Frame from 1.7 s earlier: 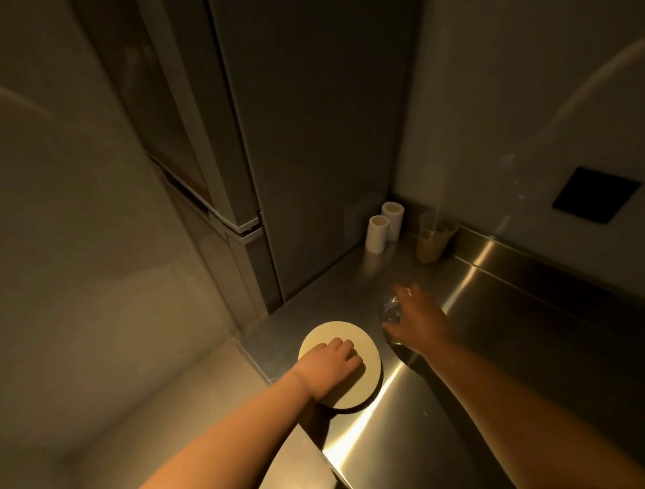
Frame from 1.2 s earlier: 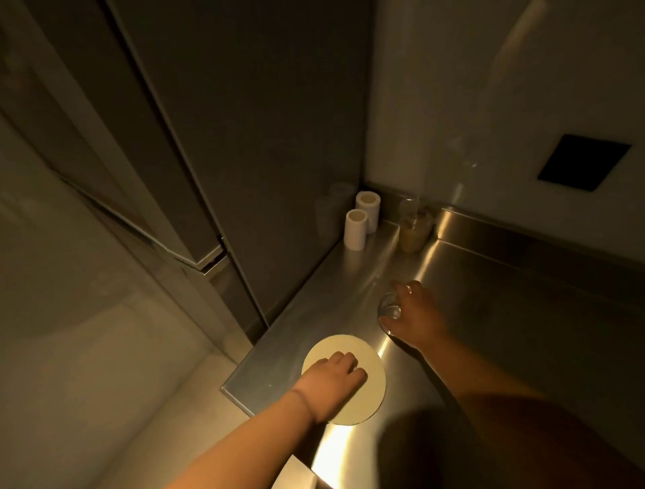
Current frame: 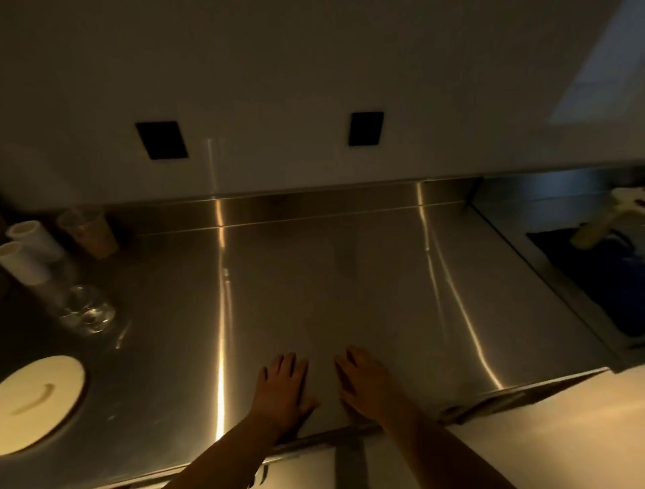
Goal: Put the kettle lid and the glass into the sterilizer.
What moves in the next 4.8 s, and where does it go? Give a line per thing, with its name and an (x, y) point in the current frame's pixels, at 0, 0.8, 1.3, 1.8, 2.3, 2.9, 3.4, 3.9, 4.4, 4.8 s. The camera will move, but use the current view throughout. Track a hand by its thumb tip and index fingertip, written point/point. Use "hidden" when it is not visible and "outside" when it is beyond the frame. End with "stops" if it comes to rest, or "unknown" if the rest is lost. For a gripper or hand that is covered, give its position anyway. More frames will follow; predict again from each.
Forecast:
left hand: (318, 395)/(306, 353) (486, 337)/(474, 300) (564, 323)/(543, 289) (627, 305)/(607, 280) outside/(619, 270) outside/(638, 256) outside outside outside outside
right hand: (338, 383)/(336, 348) (498, 340)/(491, 308) (568, 318)/(552, 302) (637, 311)/(619, 294) outside outside outside outside outside outside

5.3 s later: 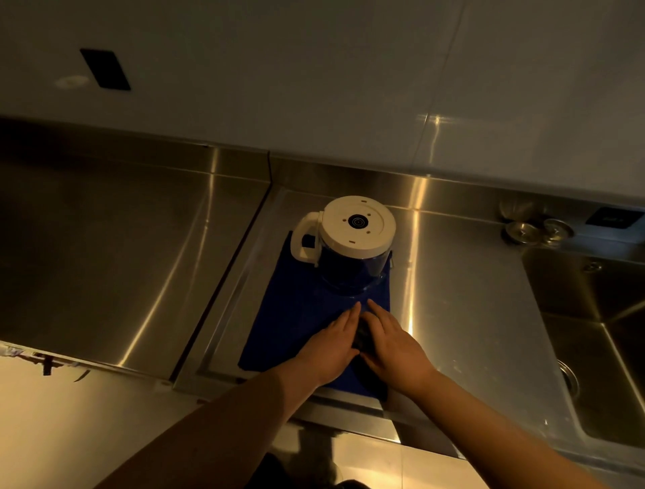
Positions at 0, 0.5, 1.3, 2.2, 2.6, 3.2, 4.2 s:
glass kettle with cream handle and base: (354, 243) (354, 243) (354, 243) (352, 240) (355, 240) (358, 245) (377, 252)
clear glass tumbler: (362, 336) (363, 335) (344, 309) stops
left hand: (361, 345)/(359, 298) (367, 342)/(367, 316) (341, 326)/(342, 327) (312, 257)/(313, 223) (311, 243)/(319, 206) (304, 245)/(323, 208) (344, 233)/(359, 197)
right hand: (357, 350)/(362, 309) (360, 353)/(361, 309) (352, 337)/(352, 323) (332, 248)/(337, 215) (334, 243)/(341, 213) (333, 246)/(344, 216) (377, 224)/(384, 202)

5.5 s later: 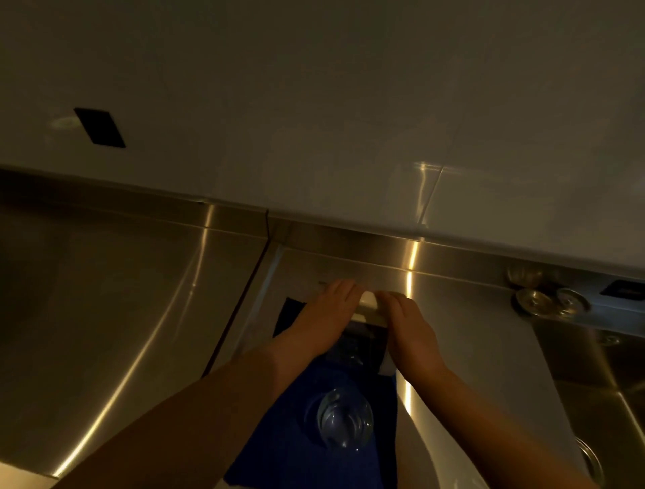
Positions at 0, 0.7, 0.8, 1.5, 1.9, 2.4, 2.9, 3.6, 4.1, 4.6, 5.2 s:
glass kettle with cream handle and base: (361, 328) (347, 332) (346, 332) (325, 305) (331, 307) (333, 307) (354, 319) (359, 325) stops
left hand: (350, 312)/(364, 278) (334, 318)/(330, 281) (334, 321)/(331, 284) (340, 305)/(354, 274) (342, 315)/(359, 274) (348, 309)/(343, 279) (373, 334)/(368, 304) (373, 392)/(364, 345) (370, 437)/(362, 382) (368, 441)/(365, 381) (354, 436)/(356, 378)
right hand: (380, 334)/(376, 295) (342, 332)/(326, 301) (341, 334)/(325, 302) (352, 322)/(347, 288) (361, 326)/(360, 289) (374, 333)/(354, 285) (384, 349)/(373, 305) (374, 365)/(370, 345) (365, 356)/(361, 340) (361, 348)/(355, 337) (355, 352)/(350, 346)

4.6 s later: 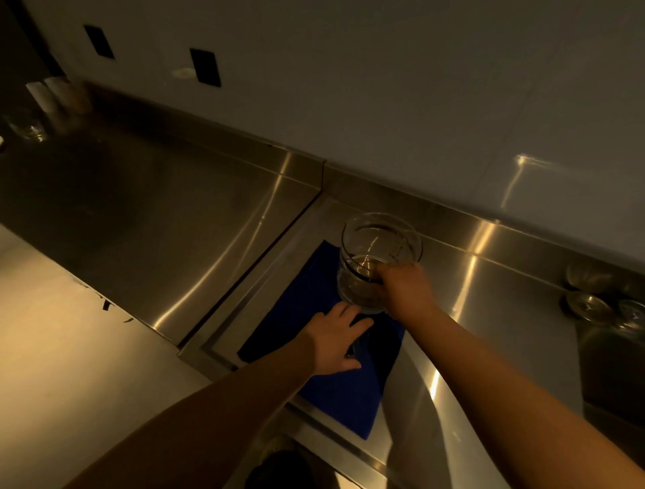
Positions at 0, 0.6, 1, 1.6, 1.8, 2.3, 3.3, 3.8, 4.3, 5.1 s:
glass kettle with cream handle and base: (377, 261) (379, 261) (312, 239) (138, 225) (93, 216) (48, 166) (52, 130) (53, 128) (54, 133) (54, 133)
clear glass tumbler: (353, 343) (343, 337) (274, 300) (71, 277) (36, 265) (1, 204) (1, 154) outside outside outside
left hand: (360, 360)/(371, 312) (348, 351)/(363, 306) (268, 318)/(280, 271) (57, 289)/(57, 244) (21, 273)/(16, 230) outside outside outside outside outside
right hand: (375, 283)/(373, 273) (369, 284)/(365, 278) (291, 257)/(288, 257) (100, 230)/(106, 220) (47, 222)/(48, 219) (9, 162)/(6, 162) outside/(4, 119) (0, 134)/(3, 113) outside outside

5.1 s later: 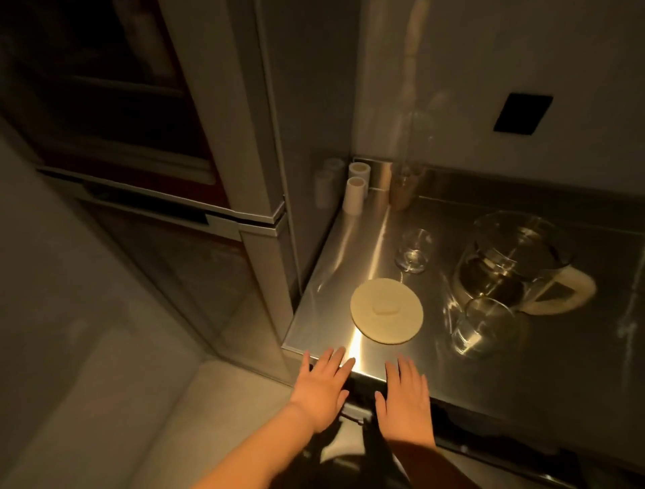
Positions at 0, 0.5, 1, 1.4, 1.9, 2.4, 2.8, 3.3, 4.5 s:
sterilizer's lower glass door: (192, 292) (192, 292) (192, 292) (192, 292) (192, 292) (201, 295) (208, 297) (211, 290) (187, 321)
left hand: (346, 385)/(352, 351) (314, 345)/(320, 317) (277, 328)/(288, 298) (171, 249)/(179, 217) (152, 238)/(156, 203) (153, 238)/(158, 202) (160, 239)/(159, 201) (134, 232)/(134, 196) (69, 286)/(55, 240)
right hand: (374, 385)/(387, 352) (316, 350)/(326, 321) (281, 332)/(302, 302) (184, 264)/(188, 230) (172, 255)/(171, 211) (167, 235)/(174, 209) (172, 229)/(177, 211) (143, 237)/(140, 200) (91, 270)/(82, 238)

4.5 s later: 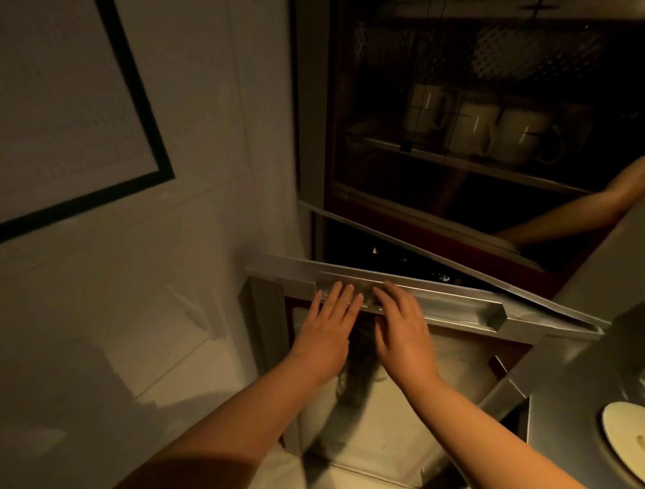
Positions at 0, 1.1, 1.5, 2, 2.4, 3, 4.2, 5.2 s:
sterilizer's lower glass door: (388, 383) (359, 426) (385, 457) outside outside outside (549, 444) hidden
left hand: (346, 331)/(358, 287) (410, 380)/(430, 329) (445, 424)/(466, 370) (496, 471)/(514, 395) outside/(556, 416) (558, 449)/(619, 413) outside outside
right hand: (377, 322)/(377, 289) (423, 347)/(426, 320) (451, 382)/(458, 347) (490, 434)/(502, 384) (540, 478)/(543, 419) (561, 465)/(577, 405) outside outside

